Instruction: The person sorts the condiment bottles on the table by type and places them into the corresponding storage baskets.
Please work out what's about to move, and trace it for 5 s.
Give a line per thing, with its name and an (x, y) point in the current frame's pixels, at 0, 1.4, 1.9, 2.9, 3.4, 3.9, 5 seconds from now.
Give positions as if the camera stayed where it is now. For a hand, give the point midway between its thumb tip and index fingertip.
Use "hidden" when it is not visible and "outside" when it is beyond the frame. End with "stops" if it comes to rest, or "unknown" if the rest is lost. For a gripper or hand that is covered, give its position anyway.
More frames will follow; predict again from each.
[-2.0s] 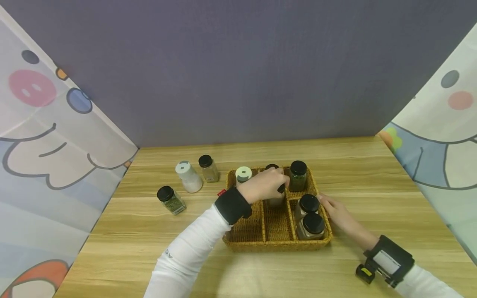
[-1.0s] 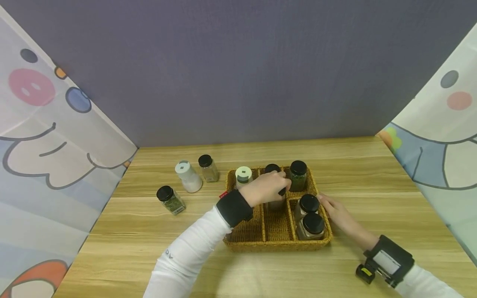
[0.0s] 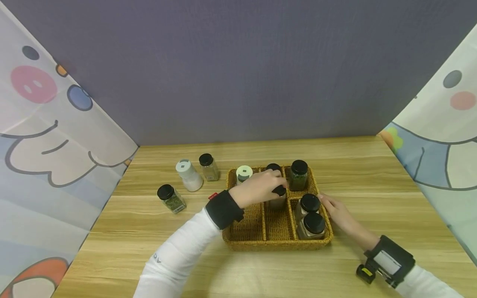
black-lidded jar of green herbs: (171, 199) (171, 199) (171, 199) (171, 199) (177, 198) (177, 196) (183, 195)
left hand: (284, 197) (218, 188) (197, 190) (175, 190) (173, 192) (170, 194) (174, 193)

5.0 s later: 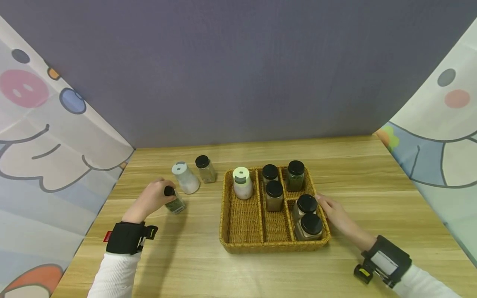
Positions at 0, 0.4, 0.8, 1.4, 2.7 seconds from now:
black-lidded jar of green herbs: (174, 200) (179, 196) (188, 191) (202, 187) hidden
left hand: (170, 196) (177, 192) (188, 188) (203, 180) unknown

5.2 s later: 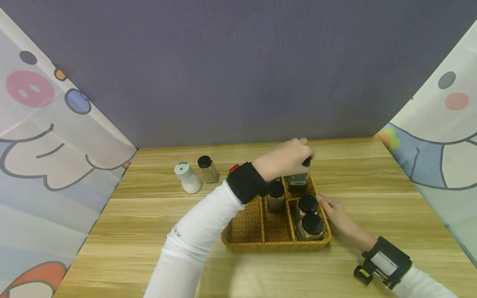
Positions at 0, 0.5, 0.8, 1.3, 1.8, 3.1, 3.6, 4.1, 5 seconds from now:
black-lidded jar of green herbs: (300, 173) (305, 180) (305, 183) (303, 187) (302, 189) (306, 188) (307, 187) (305, 187) (299, 187)
left hand: (313, 167) (318, 173) (319, 177) (314, 182) (314, 187) (311, 195) (312, 194) (313, 193) (299, 189)

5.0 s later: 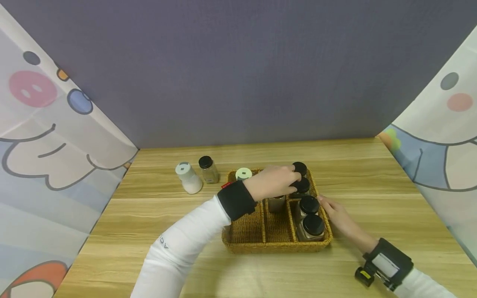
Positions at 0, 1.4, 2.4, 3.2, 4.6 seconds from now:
left hand: (300, 189) (236, 162) (214, 160) (210, 163) unknown

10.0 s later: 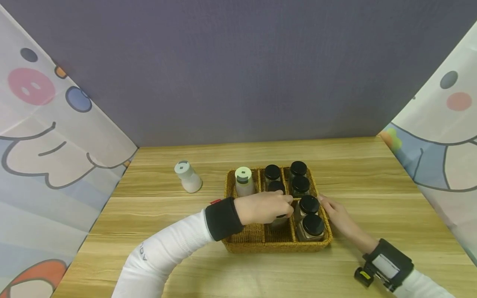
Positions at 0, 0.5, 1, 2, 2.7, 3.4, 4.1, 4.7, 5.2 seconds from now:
left hand: (284, 221) (285, 221) (285, 221) (286, 220) (275, 213) (253, 200) (229, 181) (210, 170) (197, 167)

